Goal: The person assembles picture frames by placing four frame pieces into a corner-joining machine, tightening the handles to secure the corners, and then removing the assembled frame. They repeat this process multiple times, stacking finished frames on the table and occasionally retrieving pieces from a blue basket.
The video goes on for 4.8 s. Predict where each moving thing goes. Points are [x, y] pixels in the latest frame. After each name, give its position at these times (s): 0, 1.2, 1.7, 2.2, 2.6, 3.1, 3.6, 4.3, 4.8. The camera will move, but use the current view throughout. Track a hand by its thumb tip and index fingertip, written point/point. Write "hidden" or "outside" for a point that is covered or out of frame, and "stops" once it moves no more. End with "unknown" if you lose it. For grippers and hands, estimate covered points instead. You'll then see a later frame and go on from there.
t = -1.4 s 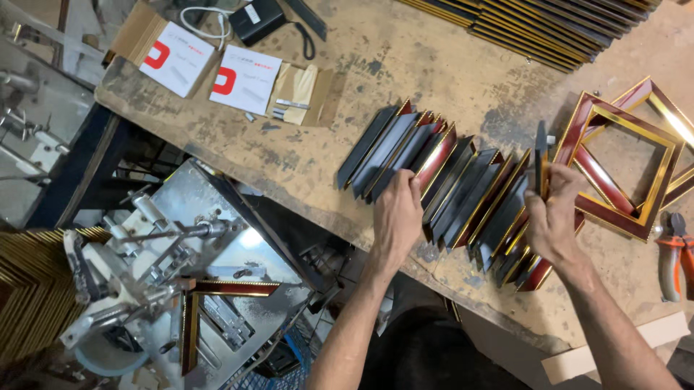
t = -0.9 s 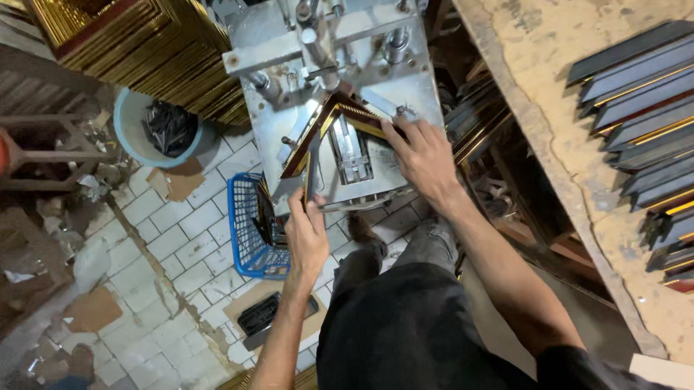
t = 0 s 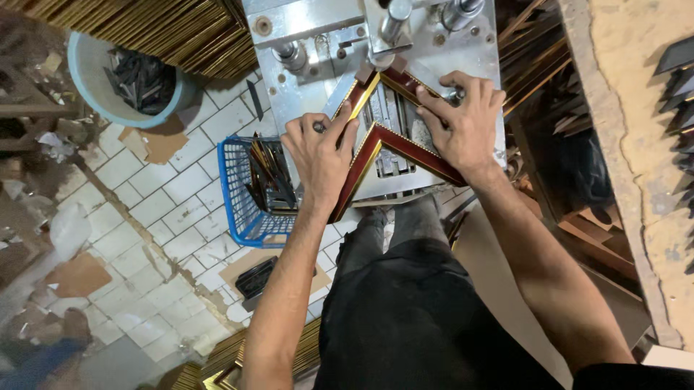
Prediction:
red and gold picture frame: [385, 157] [393, 158] [390, 144] [395, 207] [404, 173] [397, 142] [455, 226] outside outside
left hand: [356, 126]/[348, 109] [345, 159]/[334, 148] [361, 121]/[348, 107] [333, 103]/[310, 81] [359, 164]/[341, 145] [361, 109]/[350, 103] [385, 200]/[373, 193] [674, 212]/[685, 197] [494, 201]/[482, 184]
right hand: [413, 106]/[416, 87] [435, 129]/[436, 105] [421, 112]/[422, 91] [364, 161]/[351, 142] [444, 134]/[463, 126] [425, 119]/[430, 94] [466, 226]/[478, 207] outside outside

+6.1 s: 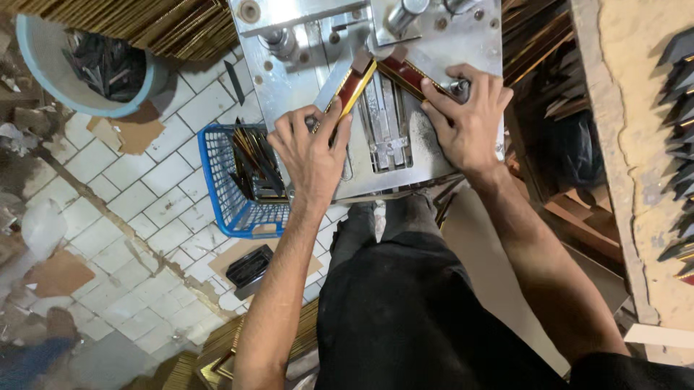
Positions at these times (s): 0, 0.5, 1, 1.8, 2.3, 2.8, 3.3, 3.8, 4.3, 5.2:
red and gold moulding strip: [349, 92] [349, 90] [347, 89] [336, 106] [336, 106] [336, 106] [349, 140] [346, 169] [346, 169] hidden
red and gold moulding strip: [412, 79] [409, 78] [410, 77] [416, 91] [416, 91] [416, 91] [403, 121] [413, 154] [413, 154] hidden
red and gold moulding strip: hidden hidden hidden hidden [677, 128] [445, 137] [342, 113] [350, 80] [352, 83] hidden
red and gold moulding strip: hidden hidden hidden outside outside [612, 202] [518, 143] [414, 77] [408, 80] hidden
left hand: [348, 122]/[338, 102] [347, 115]/[337, 96] [347, 108]/[334, 97] [651, 178]/[675, 143] [657, 175]/[666, 149] [450, 177]/[434, 148] [319, 148]/[313, 128] [351, 110]/[341, 90] [349, 107]/[341, 90] [337, 122]/[324, 111]
right hand: [430, 113]/[431, 96] [419, 104]/[418, 81] [411, 99]/[422, 77] outside outside [605, 227]/[611, 211] [427, 151]/[419, 123] [428, 110]/[430, 85] [405, 89]/[415, 76] [435, 111]/[440, 90]

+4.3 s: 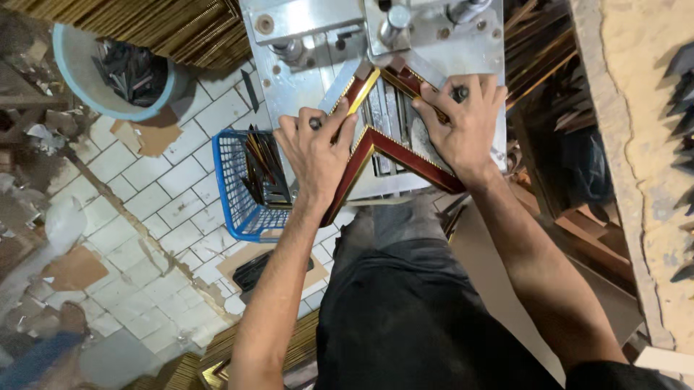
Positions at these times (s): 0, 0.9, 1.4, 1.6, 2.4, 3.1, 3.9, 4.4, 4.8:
red and gold picture frame: hidden [393, 138] [388, 143] [386, 149] [345, 198] [393, 139] [360, 182] outside outside
left hand: [355, 115]/[347, 98] [343, 129]/[330, 118] [351, 117]/[335, 101] [347, 167]/[311, 169] [278, 120]/[286, 123] [357, 109]/[344, 92] [337, 192]/[315, 197] [454, 200]/[441, 173] [510, 203]/[494, 177]
right hand: [409, 98]/[419, 85] [439, 119]/[444, 99] [417, 107]/[420, 83] [418, 132]/[424, 86] [441, 145]/[438, 82] [424, 108]/[433, 89] [398, 230]/[402, 197] outside outside

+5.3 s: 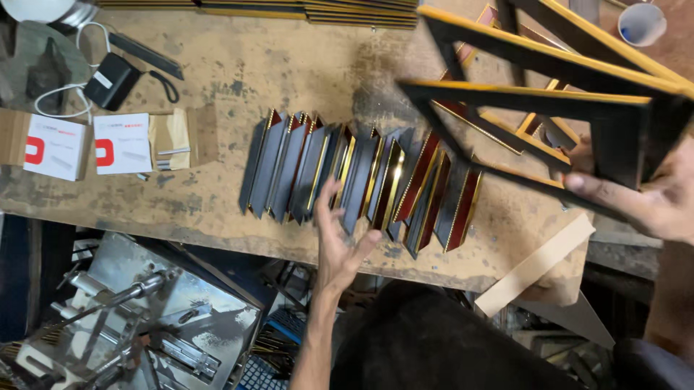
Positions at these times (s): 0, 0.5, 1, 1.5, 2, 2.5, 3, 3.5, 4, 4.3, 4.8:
red and gold picture frame: [564, 97] [454, 190] [448, 156] outside outside outside hidden hidden hidden hidden hidden
red and gold picture frame: [531, 152] [449, 204] [446, 167] outside outside outside hidden hidden hidden hidden hidden
red and gold picture frame: [602, 60] [457, 179] [446, 148] outside outside outside hidden hidden hidden hidden hidden
row of mitred moulding strips: [360, 179] [360, 179] [360, 179] [360, 179] [360, 179] [360, 179] [363, 185] [324, 170] [311, 166] stops
red and gold moulding strip: hidden hidden hidden hidden hidden hidden hidden hidden hidden [359, 173] [383, 168]
left hand: [371, 235]/[334, 188] [381, 202]/[373, 175] [381, 196]/[370, 173] outside outside [308, 60]/[276, 27] [266, 155]/[245, 140] [294, 154]/[253, 136] [283, 157]/[267, 153] [279, 159]/[276, 156] [275, 155]/[250, 139]
right hand: [560, 178]/[565, 149] [484, 192]/[504, 147] [494, 174]/[485, 154] outside outside outside [546, 79]/[553, 51] [338, 170]/[391, 135] [344, 188]/[327, 160] [363, 180]/[348, 178] [384, 165]/[377, 162]

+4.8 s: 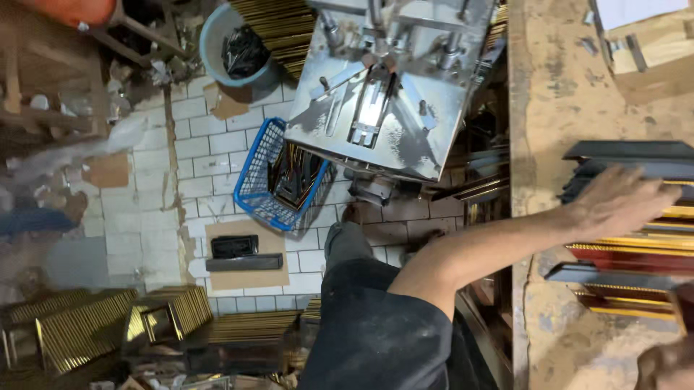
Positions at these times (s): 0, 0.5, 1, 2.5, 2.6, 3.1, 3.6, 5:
red and gold moulding strip: [618, 179] [610, 188] [604, 195] [356, 79] [356, 79] [358, 79] [360, 88] [324, 79]
red and gold moulding strip: [667, 326] [649, 348] [662, 344] [391, 107] [392, 88] [391, 85] [396, 91] [375, 98]
right hand: [646, 319]/[647, 309] [662, 369]/[660, 355] [653, 359]/[651, 352] [417, 158]/[424, 143] [422, 149]/[429, 135] [412, 137]/[417, 119] [407, 128]/[417, 118] [579, 262]/[604, 233]

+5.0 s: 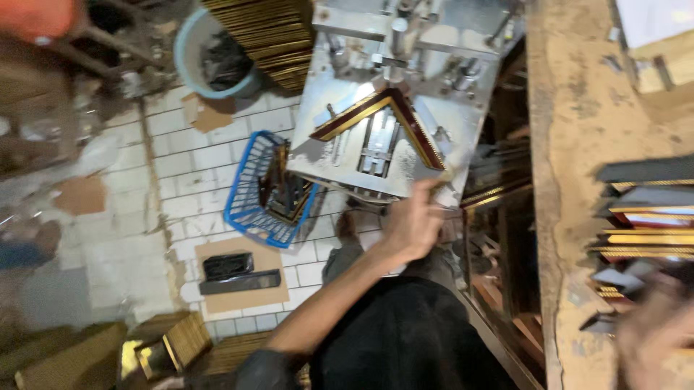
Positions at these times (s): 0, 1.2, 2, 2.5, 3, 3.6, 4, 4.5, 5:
red and gold moulding strip: [350, 116] [350, 116] [293, 163] hidden hidden hidden hidden hidden hidden
red and gold moulding strip: [418, 130] [418, 130] [372, 198] hidden hidden hidden hidden hidden hidden
red and gold moulding strip: [439, 186] [375, 119] [382, 144] hidden hidden hidden hidden hidden hidden
red and gold picture frame: hidden hidden hidden [387, 165] [384, 163] [382, 217] [389, 163] [381, 162] [388, 201]
left hand: [437, 202]/[437, 187] [364, 139]/[364, 121] [380, 194]/[393, 185] [365, 139]/[362, 126] [365, 130]/[360, 111] [335, 160]/[329, 139] [358, 145]/[355, 131] [366, 133]/[361, 124] [341, 163]/[332, 153]
right hand: [603, 284]/[628, 254] [419, 144]/[426, 131] [416, 171]/[417, 153] [419, 151]/[428, 138] [416, 150]/[421, 126] [415, 185]/[428, 180] [422, 156]/[435, 147] [409, 132]/[424, 117] [378, 265]/[386, 261]

